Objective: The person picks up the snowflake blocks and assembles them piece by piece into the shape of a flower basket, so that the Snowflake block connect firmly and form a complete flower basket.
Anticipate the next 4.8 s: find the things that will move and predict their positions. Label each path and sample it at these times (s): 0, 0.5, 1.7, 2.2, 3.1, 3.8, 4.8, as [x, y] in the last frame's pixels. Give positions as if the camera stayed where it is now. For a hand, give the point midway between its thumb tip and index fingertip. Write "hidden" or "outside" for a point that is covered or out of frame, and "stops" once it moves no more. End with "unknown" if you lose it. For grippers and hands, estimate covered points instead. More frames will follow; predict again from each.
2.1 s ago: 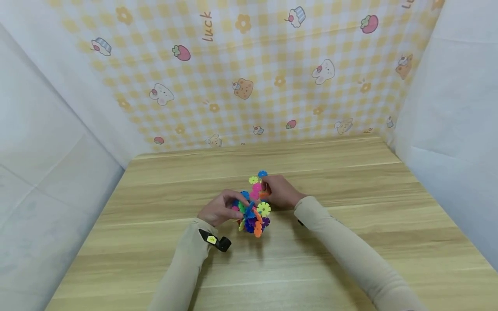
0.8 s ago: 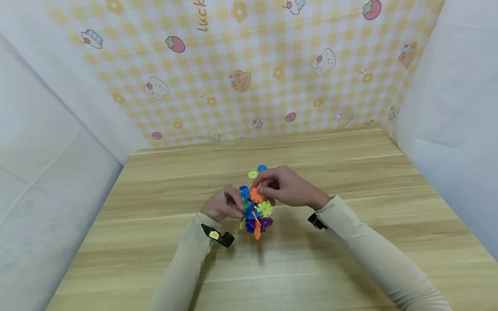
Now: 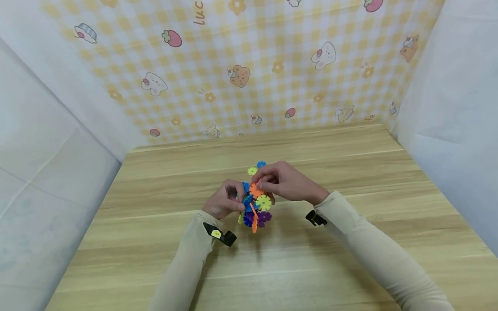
multicolored snowflake block basket: [252, 208] [254, 208] [249, 188] [244, 179] [245, 181] [244, 179] [250, 179]
orange snowflake block: [255, 189] [255, 190] [255, 177] [247, 164] [246, 163] [244, 160] [251, 163]
blue snowflake block: hidden hidden [257, 219] [257, 219] [260, 217] [261, 170] [263, 175]
left hand: [239, 206] [241, 205] [246, 177] [231, 167] [236, 168] [235, 165] [243, 168]
right hand: [252, 186] [253, 188] [265, 177] [256, 217] [256, 216] [260, 171] [260, 176]

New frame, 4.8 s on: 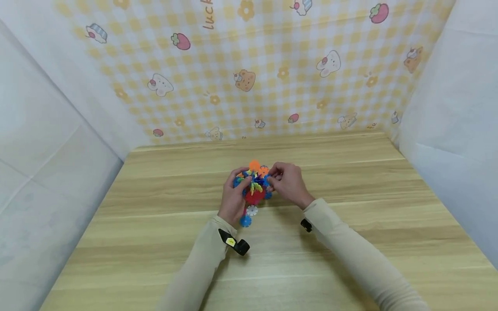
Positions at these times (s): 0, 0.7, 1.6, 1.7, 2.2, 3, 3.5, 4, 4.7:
multicolored snowflake block basket: [253, 182] [253, 183] [262, 189] [262, 189] [257, 187] [250, 181] stops
blue snowflake block: [266, 179] [267, 178] [269, 175] [269, 175] [264, 172] [254, 166] stops
blue snowflake block: [268, 195] [268, 195] hidden hidden hidden [267, 194] [268, 197] [271, 175] [266, 173]
left hand: [247, 171] [247, 170] [252, 181] [252, 182] [254, 185] [243, 176] [243, 179] [242, 176] [246, 175]
right hand: [263, 180] [265, 177] [265, 170] [264, 170] [262, 167] [263, 197] [264, 200] [265, 177] [260, 175]

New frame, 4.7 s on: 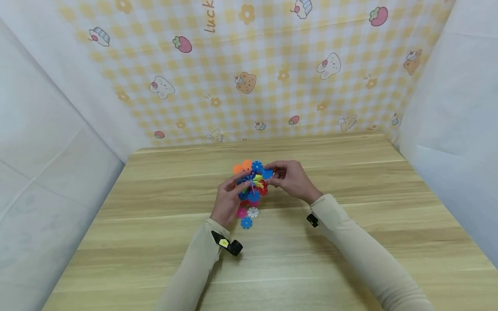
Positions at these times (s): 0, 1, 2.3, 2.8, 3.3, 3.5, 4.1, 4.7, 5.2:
multicolored snowflake block basket: [251, 182] [253, 183] [246, 179] [243, 177] [244, 176] [245, 176] [246, 175] [249, 174] [257, 174]
blue snowflake block: [257, 167] [259, 169] [249, 163] [244, 161] [246, 160] [246, 160] [248, 159] [249, 159] [257, 158]
blue snowflake block: [268, 175] [268, 178] [258, 170] [254, 166] [256, 165] [256, 165] [259, 164] [260, 163] [268, 161]
pink snowflake block: hidden hidden [275, 182] [264, 174] [261, 174] [260, 174] [260, 176] [261, 176] [272, 173]
left hand: [247, 176] [250, 179] [238, 173] [237, 170] [240, 169] [241, 170] [245, 170] stops
right hand: [261, 176] [261, 181] [273, 184] [262, 172] [259, 171] [258, 173] [259, 174] [260, 173] [272, 164]

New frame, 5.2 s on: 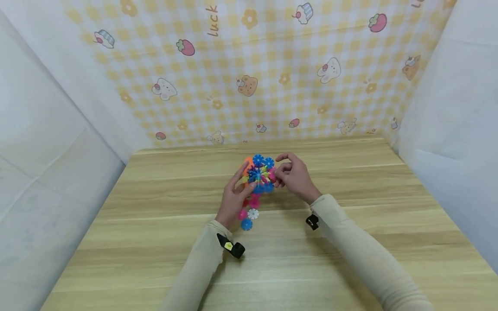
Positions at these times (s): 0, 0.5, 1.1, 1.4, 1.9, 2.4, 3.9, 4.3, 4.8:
multicolored snowflake block basket: [258, 175] [258, 187] [241, 181] [237, 180] [236, 180] [239, 181] [245, 181] [247, 184] [248, 186]
blue snowflake block: [268, 162] [264, 172] [243, 164] [239, 164] [236, 162] [239, 164] [245, 164] [250, 168] [250, 169]
pink snowflake block: [273, 175] [271, 183] [251, 168] [248, 169] [246, 167] [249, 167] [255, 170] [260, 174] [260, 174]
white snowflake block: [253, 214] [253, 214] [253, 214] [253, 214] [252, 215] [257, 216] [260, 180] [262, 184] [263, 184]
left hand: [248, 172] [248, 176] [234, 171] [231, 169] [229, 169] [233, 171] [240, 173] [242, 176] [244, 177]
right hand: [273, 165] [268, 171] [259, 187] [249, 217] [248, 219] [252, 216] [257, 177] stops

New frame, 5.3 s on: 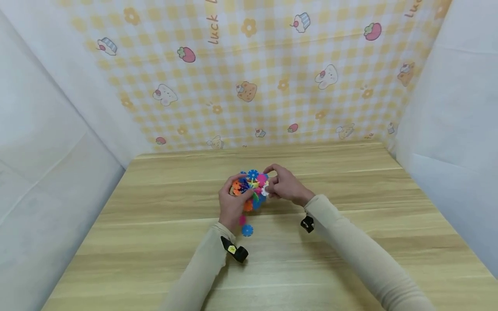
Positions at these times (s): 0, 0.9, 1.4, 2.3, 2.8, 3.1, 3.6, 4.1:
multicolored snowflake block basket: [251, 190] [243, 187] [235, 183] [238, 182] [240, 181] [243, 180] [247, 181] [248, 180]
blue snowflake block: [253, 175] [246, 170] [234, 166] [236, 166] [239, 166] [240, 165] stops
pink snowflake block: [262, 179] [255, 174] [244, 168] [246, 168] [248, 168] [250, 167] stops
white snowflake block: [265, 189] [257, 184] [247, 177] [251, 176] [253, 176] [255, 176] [260, 175] [259, 174]
pink snowflake block: [251, 206] [251, 206] [251, 206] [257, 211] [258, 194] [258, 186] stops
left hand: [249, 181] [239, 178] [228, 174] [224, 173] [229, 173] [230, 173] [239, 176] [242, 177]
right hand: [262, 181] [257, 175] [248, 207] [251, 211] [259, 193] [258, 182] [259, 180] [260, 178]

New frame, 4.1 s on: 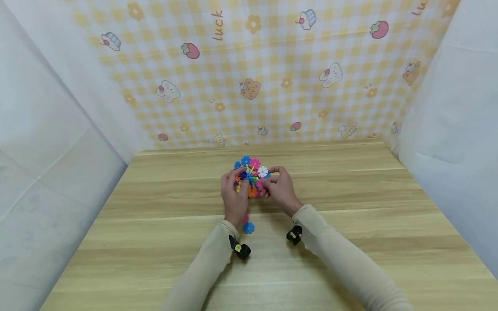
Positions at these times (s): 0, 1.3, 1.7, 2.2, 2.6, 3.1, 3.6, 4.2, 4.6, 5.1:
multicolored snowflake block basket: [251, 178] [255, 192] [239, 178] [242, 180] [243, 181] [245, 181] [248, 181] [253, 180] stops
pink snowflake block: [255, 163] [249, 176] [225, 164] [229, 166] [230, 168] [233, 168] [238, 169] [243, 167] [246, 169] [249, 170]
white snowflake block: [262, 172] [260, 177] [236, 159] [240, 162] [241, 164] [243, 164] [248, 164] [253, 164] stops
pink snowflake block: [260, 185] [269, 185] [247, 162] [250, 165] [251, 166] [253, 166] [259, 168] [263, 168] stops
pink snowflake block: [258, 190] [258, 190] [258, 190] [261, 197] [267, 200] [271, 180] stops
left hand: [244, 175] [251, 184] [231, 170] [235, 172] [235, 174] [238, 173] [242, 174] [246, 172] stops
right hand: [263, 176] [265, 174] [257, 194] [259, 200] [260, 203] [265, 180] [262, 177] [265, 175] stops

